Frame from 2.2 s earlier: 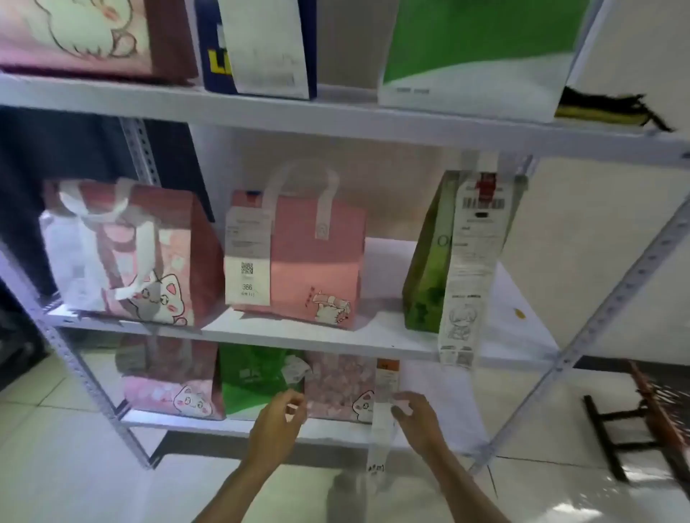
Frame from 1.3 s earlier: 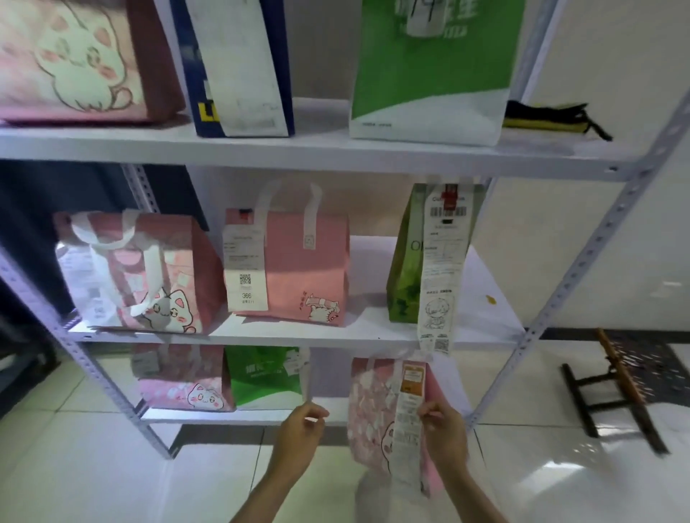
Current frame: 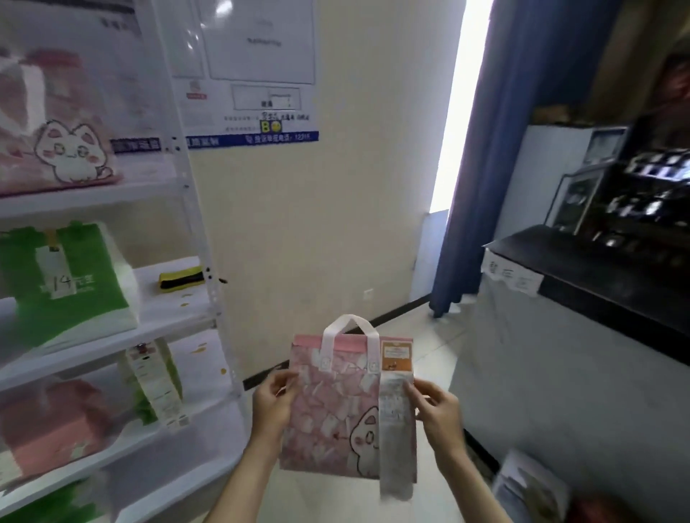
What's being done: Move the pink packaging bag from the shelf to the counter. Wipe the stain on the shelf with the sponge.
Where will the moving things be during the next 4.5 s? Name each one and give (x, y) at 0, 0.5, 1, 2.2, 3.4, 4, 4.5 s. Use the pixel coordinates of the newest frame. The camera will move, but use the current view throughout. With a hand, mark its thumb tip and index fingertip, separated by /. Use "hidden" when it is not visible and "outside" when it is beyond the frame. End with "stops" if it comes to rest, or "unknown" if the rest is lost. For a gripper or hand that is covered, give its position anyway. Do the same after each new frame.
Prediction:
pink cat-print bag with long receipt: (348, 407) (469, 280) (540, 217) (557, 211) hidden hidden hidden
left hand: (304, 385)/(300, 380) (420, 278)/(417, 276) (495, 216)/(499, 213) (491, 227)/(498, 223) (267, 267)/(271, 263) (247, 237)/(248, 236) (203, 231)/(203, 233)
right hand: (405, 387)/(403, 385) (521, 273)/(516, 279) (586, 217)/(585, 220) (569, 222)/(571, 229) (297, 268)/(296, 271) (270, 252)/(270, 254) (214, 252)/(212, 255)

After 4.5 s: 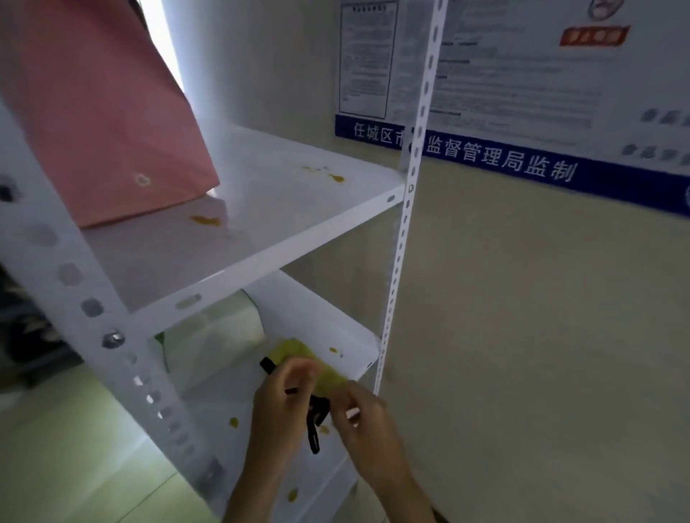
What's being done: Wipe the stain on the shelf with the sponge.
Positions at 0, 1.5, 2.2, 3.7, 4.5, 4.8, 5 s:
yellow and black sponge cloth: (307, 375) (341, 349) (331, 352) (243, 426) (245, 417) (251, 412) (261, 431)
left hand: (314, 367)/(321, 368) (278, 430)/(288, 415) (245, 438)/(249, 434) (221, 445)/(175, 441) stops
right hand: (337, 401)/(326, 404) (342, 384)/(322, 357) (322, 372)/(305, 349) (226, 457)/(204, 447) (246, 429)/(216, 429) (248, 437)/(223, 419) (268, 449)/(239, 441)

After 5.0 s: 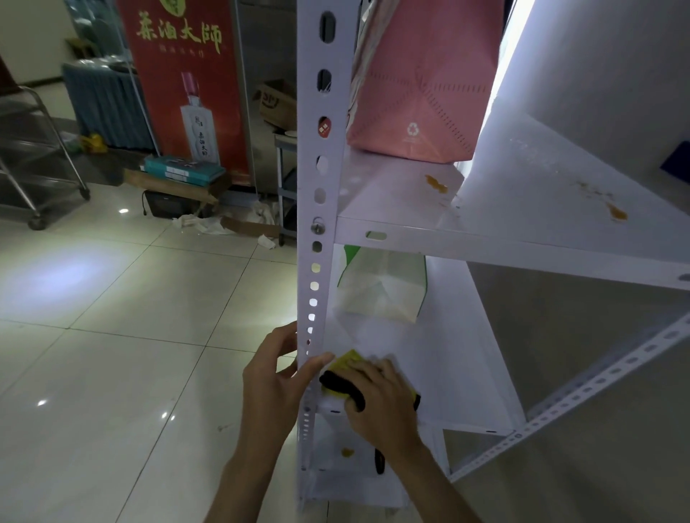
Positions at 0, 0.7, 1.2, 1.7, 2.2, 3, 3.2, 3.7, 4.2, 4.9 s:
yellow and black sponge cloth: (360, 382) (474, 381) (384, 410) (490, 333) (474, 195) (426, 205) (473, 188) (490, 200) (569, 213) (568, 182)
left hand: (328, 359)/(311, 333) (330, 359)/(311, 331) (333, 340)/(294, 295) (376, 245)/(312, 154) (368, 250)/(328, 178) (364, 247)/(324, 175) (363, 250)/(325, 178) (365, 246)/(319, 176) (397, 252)/(373, 227) (497, 192)/(491, 163)
right hand: (355, 400)/(343, 374) (472, 383)/(461, 357) (380, 408)/(355, 380) (494, 340)/(467, 283) (454, 180)/(441, 147) (416, 193)/(385, 172) (443, 164)/(429, 151) (484, 180)/(446, 171) (550, 206)/(518, 186) (580, 175)/(544, 147)

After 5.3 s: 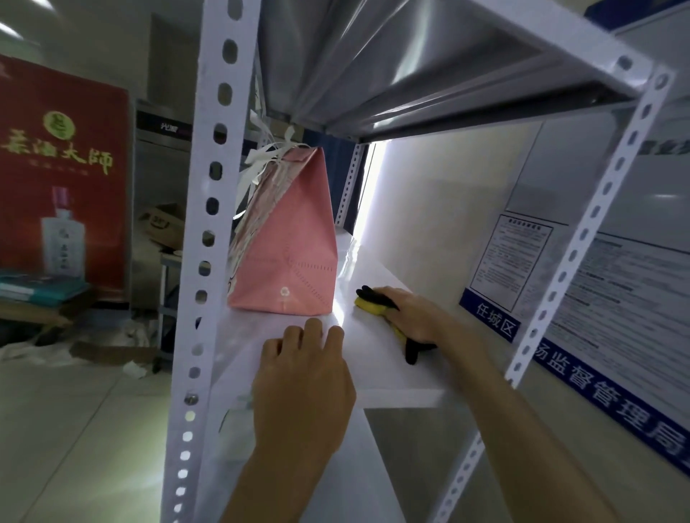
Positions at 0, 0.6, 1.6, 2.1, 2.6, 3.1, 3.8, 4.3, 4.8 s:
yellow and black sponge cloth: (386, 311) (380, 303) (382, 309) (424, 362) (414, 326) (392, 353) (329, 473) outside outside
left hand: (335, 356)/(331, 339) (342, 344)/(334, 363) (342, 353)/(328, 363) (344, 355)/(329, 361) (275, 406)/(289, 394) (222, 394)/(225, 350) (210, 431)/(215, 387) outside outside
right hand: (388, 308)/(373, 291) (377, 299)/(366, 282) (385, 311)/(370, 291) (426, 363)/(402, 333) (405, 310)/(396, 300) (386, 356)/(363, 327) (345, 475)/(301, 427) outside outside

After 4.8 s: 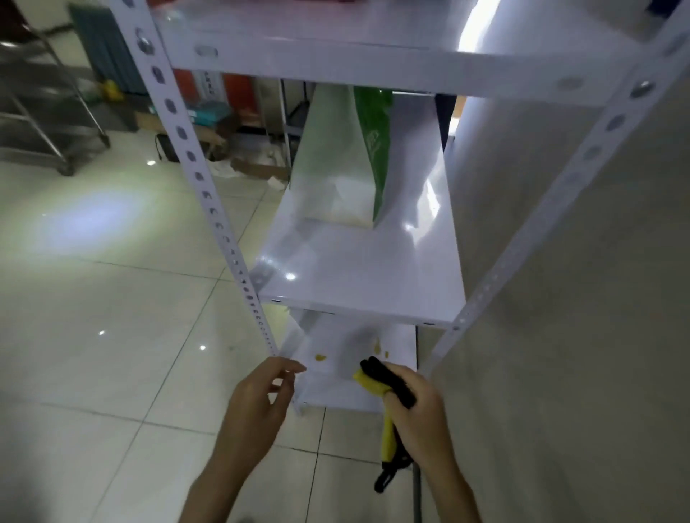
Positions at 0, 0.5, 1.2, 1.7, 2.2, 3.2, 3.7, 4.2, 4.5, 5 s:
yellow and black sponge cloth: (387, 394) (365, 392) (359, 374) (373, 344) (375, 341) (365, 334) (369, 357) (311, 360) (331, 366) (304, 357)
left hand: (288, 380)/(302, 374) (302, 393)/(313, 390) (288, 371)/(290, 365) (285, 355)/(280, 350) (286, 353)/(276, 341) (285, 363)/(274, 341) stops
right hand: (388, 392)/(372, 363) (368, 392)/(355, 369) (363, 382)/(356, 368) (373, 342)/(370, 333) (367, 336)/(371, 329) (353, 326)/(359, 321) (359, 352)/(361, 337) (303, 359)/(301, 345) (325, 364)/(322, 350) (293, 354)/(288, 344)

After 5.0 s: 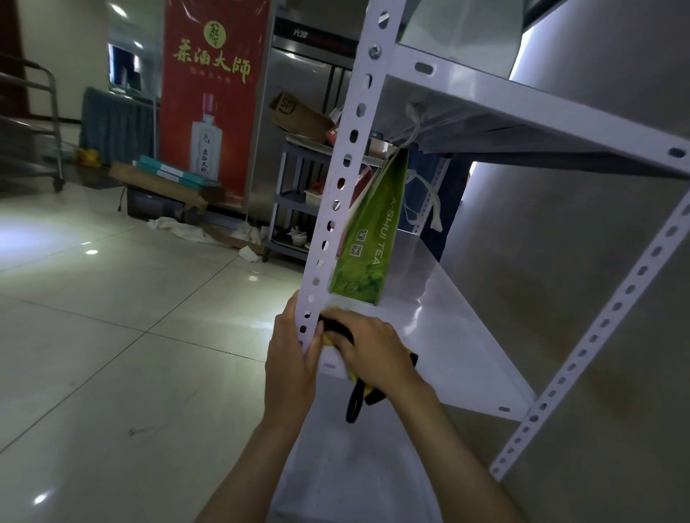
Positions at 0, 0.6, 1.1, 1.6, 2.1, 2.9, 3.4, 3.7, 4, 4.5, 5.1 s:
yellow and black sponge cloth: (347, 341) (348, 325) (385, 362) (378, 355) (462, 328) (426, 443) outside (384, 520) (401, 491) (302, 485) (380, 447)
left hand: (322, 323)/(299, 297) (315, 332)/(296, 299) (318, 328)/(297, 296) (323, 329)/(300, 297) (315, 331)/(294, 300) (290, 396)/(286, 363) (261, 480)/(254, 447) (296, 432)/(270, 403) (285, 420)/(272, 415) (291, 418)/(271, 410) (293, 417)/(268, 402)
right hand: (329, 330)/(319, 314) (340, 318)/(331, 299) (376, 364)/(363, 335) (370, 359)/(356, 331) (450, 310)/(449, 317) (411, 433)/(393, 408) outside/(380, 510) (372, 500)/(364, 487) (392, 480)/(384, 464) (287, 472)/(279, 478) (373, 438)/(365, 428)

